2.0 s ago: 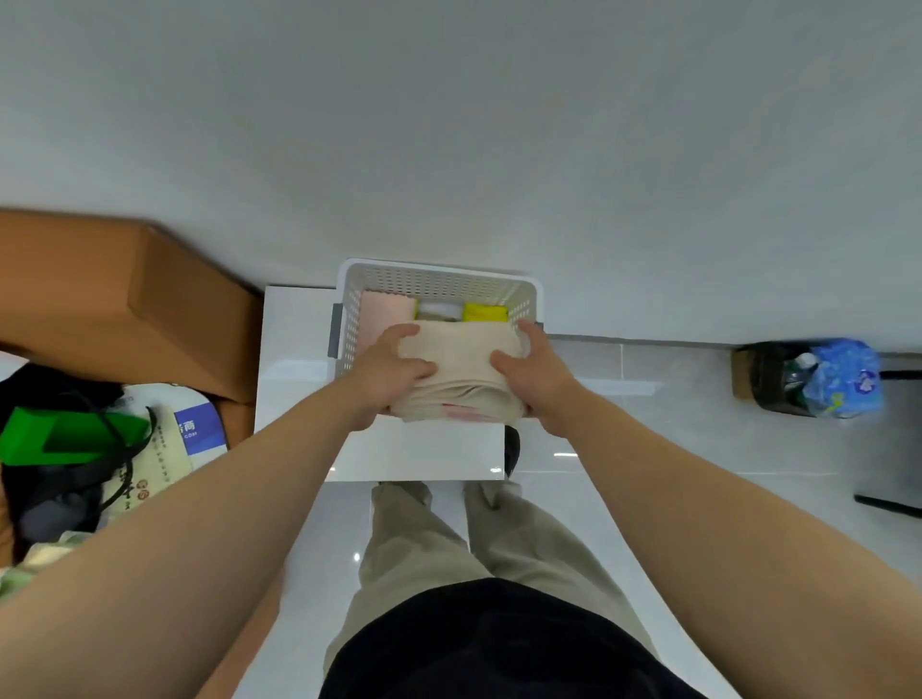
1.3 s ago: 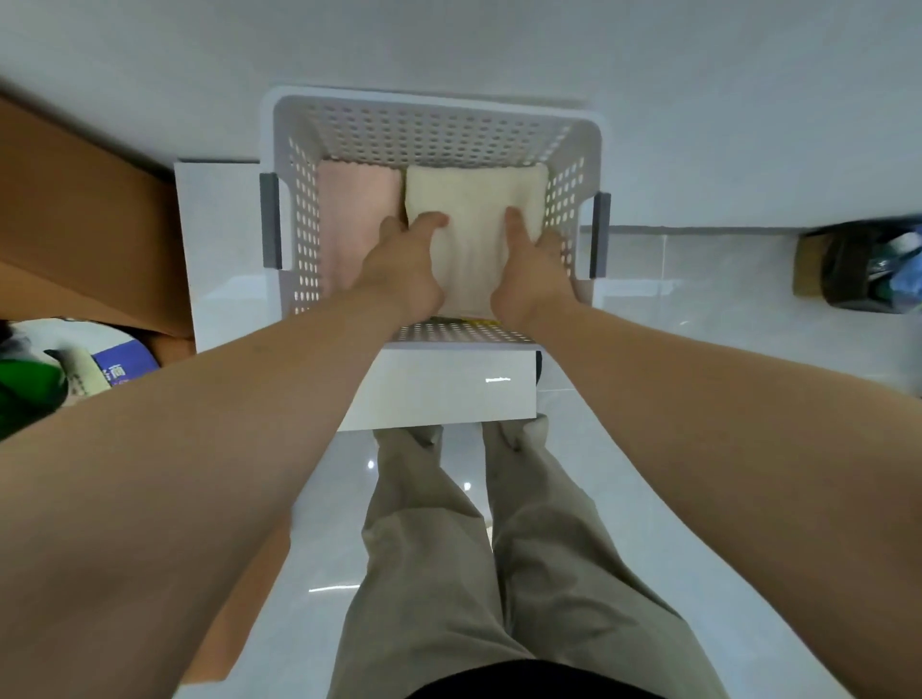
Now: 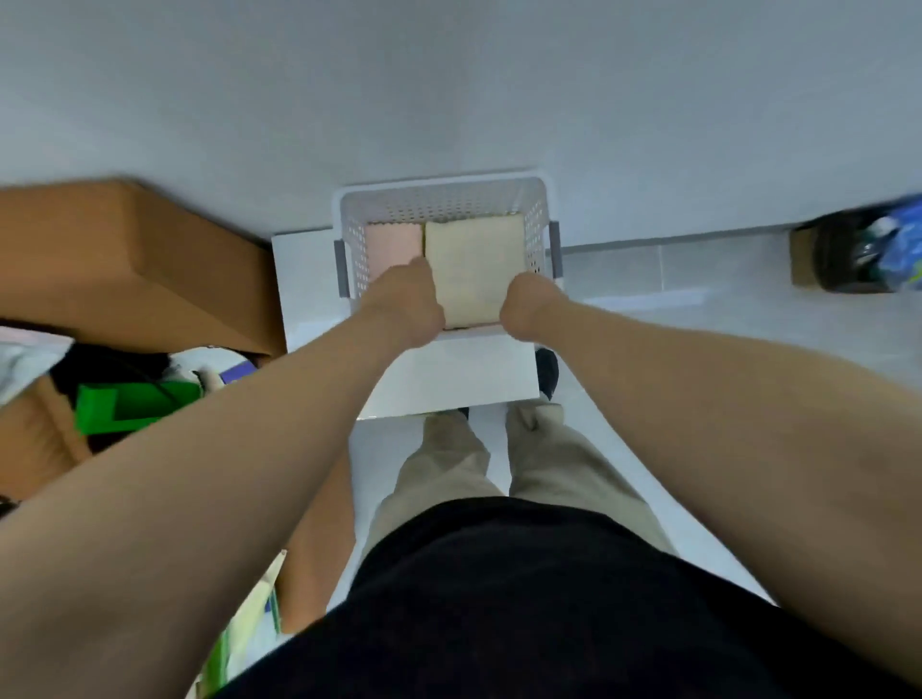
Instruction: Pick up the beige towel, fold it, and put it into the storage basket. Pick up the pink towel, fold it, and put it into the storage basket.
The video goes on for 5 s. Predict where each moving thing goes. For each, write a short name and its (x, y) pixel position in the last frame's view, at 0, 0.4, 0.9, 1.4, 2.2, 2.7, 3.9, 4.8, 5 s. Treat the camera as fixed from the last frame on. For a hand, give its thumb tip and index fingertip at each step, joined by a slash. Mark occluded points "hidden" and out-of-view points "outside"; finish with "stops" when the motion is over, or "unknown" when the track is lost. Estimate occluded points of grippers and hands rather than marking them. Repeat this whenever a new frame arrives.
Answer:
left hand: (429, 305)/(422, 271) (619, 268)/(623, 260) outside outside outside outside outside outside outside
right hand: (520, 308)/(521, 322) (722, 300)/(709, 266) outside outside outside outside outside outside outside

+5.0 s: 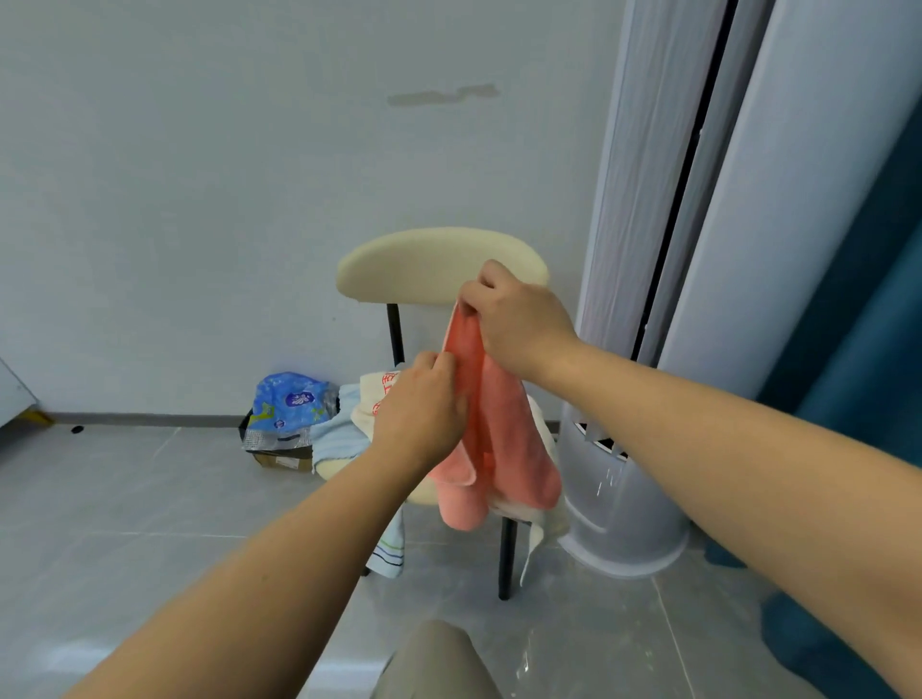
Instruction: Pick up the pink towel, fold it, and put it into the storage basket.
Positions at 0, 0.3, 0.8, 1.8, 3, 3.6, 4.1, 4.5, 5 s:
coral pink towel: (494, 427) (494, 426) (485, 367) (492, 416) (487, 439) (468, 458) (452, 489) (434, 470) (399, 500)
left hand: (460, 379)/(448, 383) (442, 400)/(459, 389) (452, 417)/(477, 407) (408, 421)/(386, 426) (397, 356)/(368, 372) (363, 392)/(347, 405) (349, 390)/(347, 390) (325, 379)/(288, 405) (288, 374)/(270, 392)
right hand: (490, 312)/(479, 313) (483, 297)/(488, 290) (507, 287)/(466, 221) (554, 286)/(543, 288) (624, 317)/(620, 319) (611, 356)/(606, 362) (594, 365)/(594, 366) (574, 395)/(576, 387) (520, 442)/(523, 435)

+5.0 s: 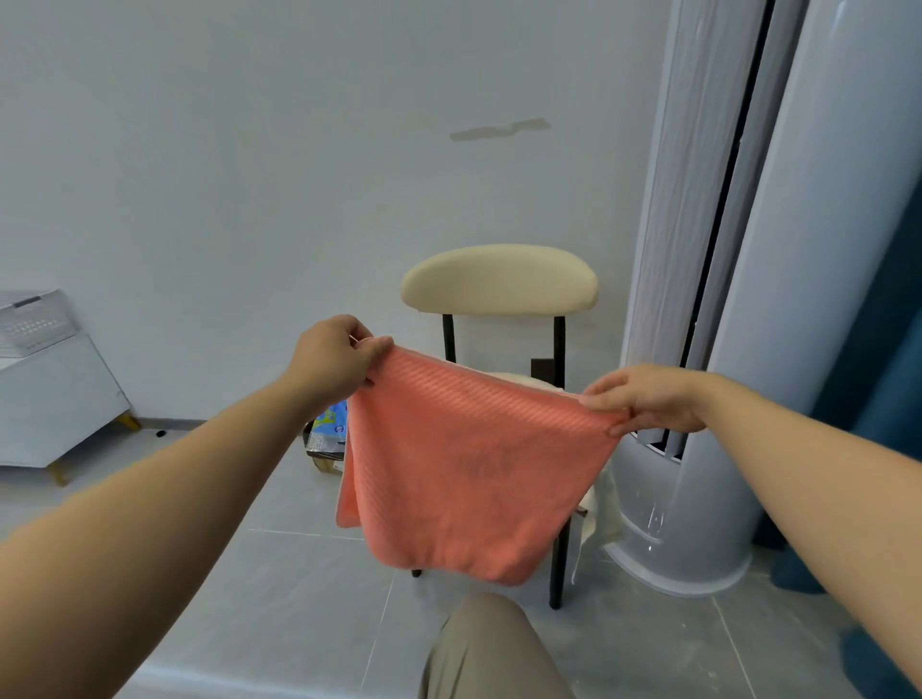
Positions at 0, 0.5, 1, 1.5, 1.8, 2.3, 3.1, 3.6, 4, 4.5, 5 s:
coral pink towel: (468, 464) (458, 474) (438, 510) (468, 450) (472, 447) (482, 446) (499, 440) (417, 471) (313, 530) (286, 545) (289, 521)
left hand: (387, 336)/(372, 351) (410, 363)/(409, 344) (428, 394)/(409, 371) (428, 423)/(444, 387) (432, 390)/(438, 383) (425, 417)/(397, 440) (390, 408)/(383, 414) (275, 419)/(286, 414) (178, 513)/(181, 513) (210, 519)/(208, 520) (288, 477)/(277, 491)
right hand: (581, 407)/(583, 407) (567, 474)/(571, 454) (431, 385)/(438, 388) (495, 318)/(497, 332) (507, 305)/(511, 320) (530, 299)/(528, 308) (604, 322)/(595, 321) (519, 359)/(514, 362) (413, 434)/(411, 450) (360, 468)/(358, 485) (293, 484)/(294, 490)

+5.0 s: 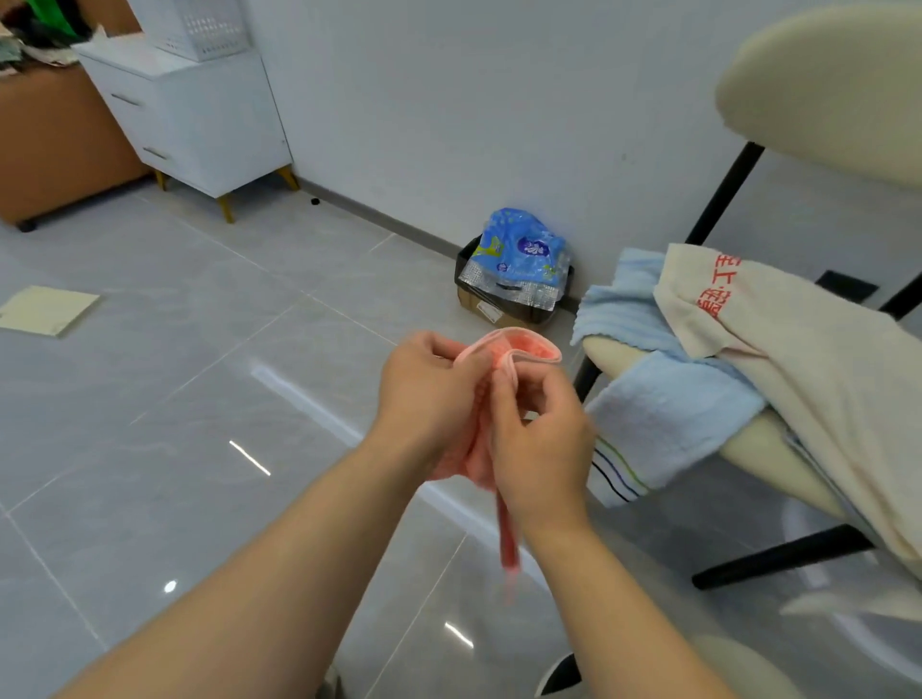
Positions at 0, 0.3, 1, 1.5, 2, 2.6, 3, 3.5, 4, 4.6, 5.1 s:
coral pink towel: (483, 418) (486, 470) (473, 444) (469, 437) (469, 432) (494, 449) (467, 462) (458, 472) (474, 446) (462, 446) (472, 445)
left hand: (495, 346)/(471, 359) (498, 361)/(497, 363) (482, 389)/(482, 345) (461, 368)/(498, 329) (437, 378)/(473, 371) (432, 414)/(444, 415) (420, 397)/(446, 394) (385, 389)/(411, 390) (407, 397)/(428, 398) (431, 370)/(435, 369) (470, 387)/(464, 380)
right hand: (505, 365)/(501, 373) (507, 373)/(505, 366) (510, 417)/(482, 359) (528, 418)/(514, 368) (553, 397)/(558, 430) (581, 393)/(578, 422) (558, 401)/(577, 432) (487, 440)/(520, 447) (528, 412)/(518, 404) (533, 442)/(569, 433) (498, 435)/(510, 402)

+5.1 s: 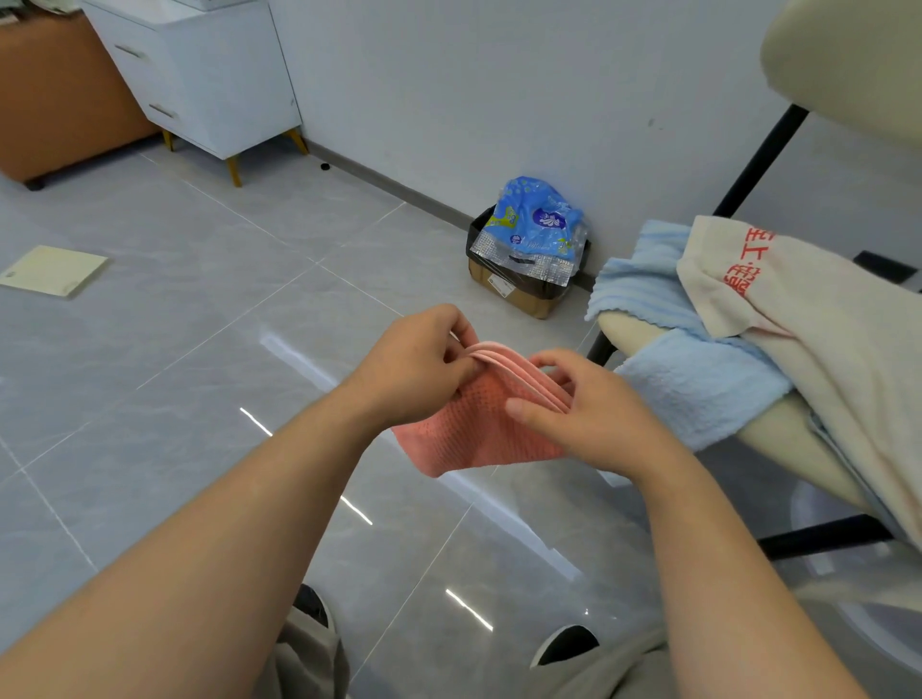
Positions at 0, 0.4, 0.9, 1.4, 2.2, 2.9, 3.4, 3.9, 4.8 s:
coral pink towel: (478, 418) (493, 441) (555, 402) (578, 399) (577, 413) (546, 363) (545, 370) (548, 380) (549, 384)
left hand: (479, 358)/(473, 350) (492, 407)/(492, 364) (489, 417)/(495, 382) (480, 375)/(473, 352) (447, 400)/(429, 405) (395, 301)/(401, 306) (412, 284)/(373, 271) (390, 311)/(433, 321) (450, 378)/(436, 278)
right hand: (506, 408)/(520, 375) (520, 359)/(520, 362) (638, 294)/(635, 293) (749, 307)/(739, 320) (751, 334)/(744, 350) (751, 308)/(733, 326) (748, 315)/(730, 335) (734, 325)/(725, 354) (726, 334)/(720, 357)

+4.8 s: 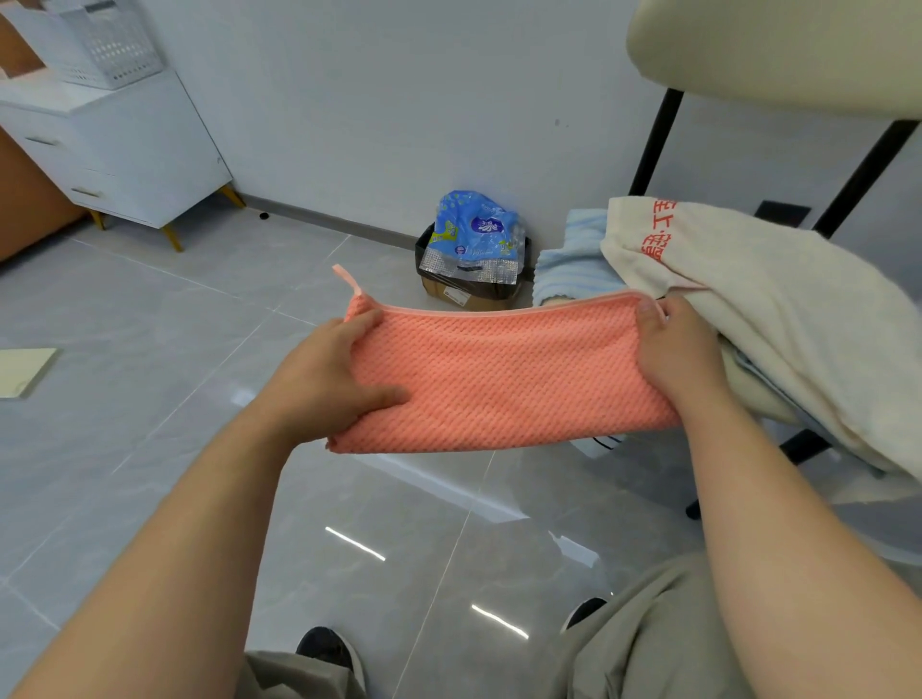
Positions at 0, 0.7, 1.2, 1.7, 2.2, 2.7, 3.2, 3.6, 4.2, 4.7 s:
coral pink towel: (504, 375) (467, 423) (469, 435) (458, 432) (451, 440) (451, 455) (461, 419) (466, 421) (472, 411) (482, 395)
left hand: (411, 388)/(380, 301) (444, 385)/(456, 323) (494, 381)/(479, 327) (450, 417)/(475, 335) (446, 419)/(459, 318) (439, 434)/(462, 348) (423, 401)/(449, 378) (430, 393)/(408, 396) (433, 363)/(427, 361) (452, 348)/(452, 369)
right hand: (647, 297)/(649, 319) (468, 354)/(488, 365) (474, 360)/(494, 332) (486, 390)/(474, 353) (471, 393)/(466, 366) (472, 405)/(479, 405) (480, 388)/(488, 388) (495, 381)/(503, 381) (519, 371)/(516, 364) (520, 308)/(514, 321)

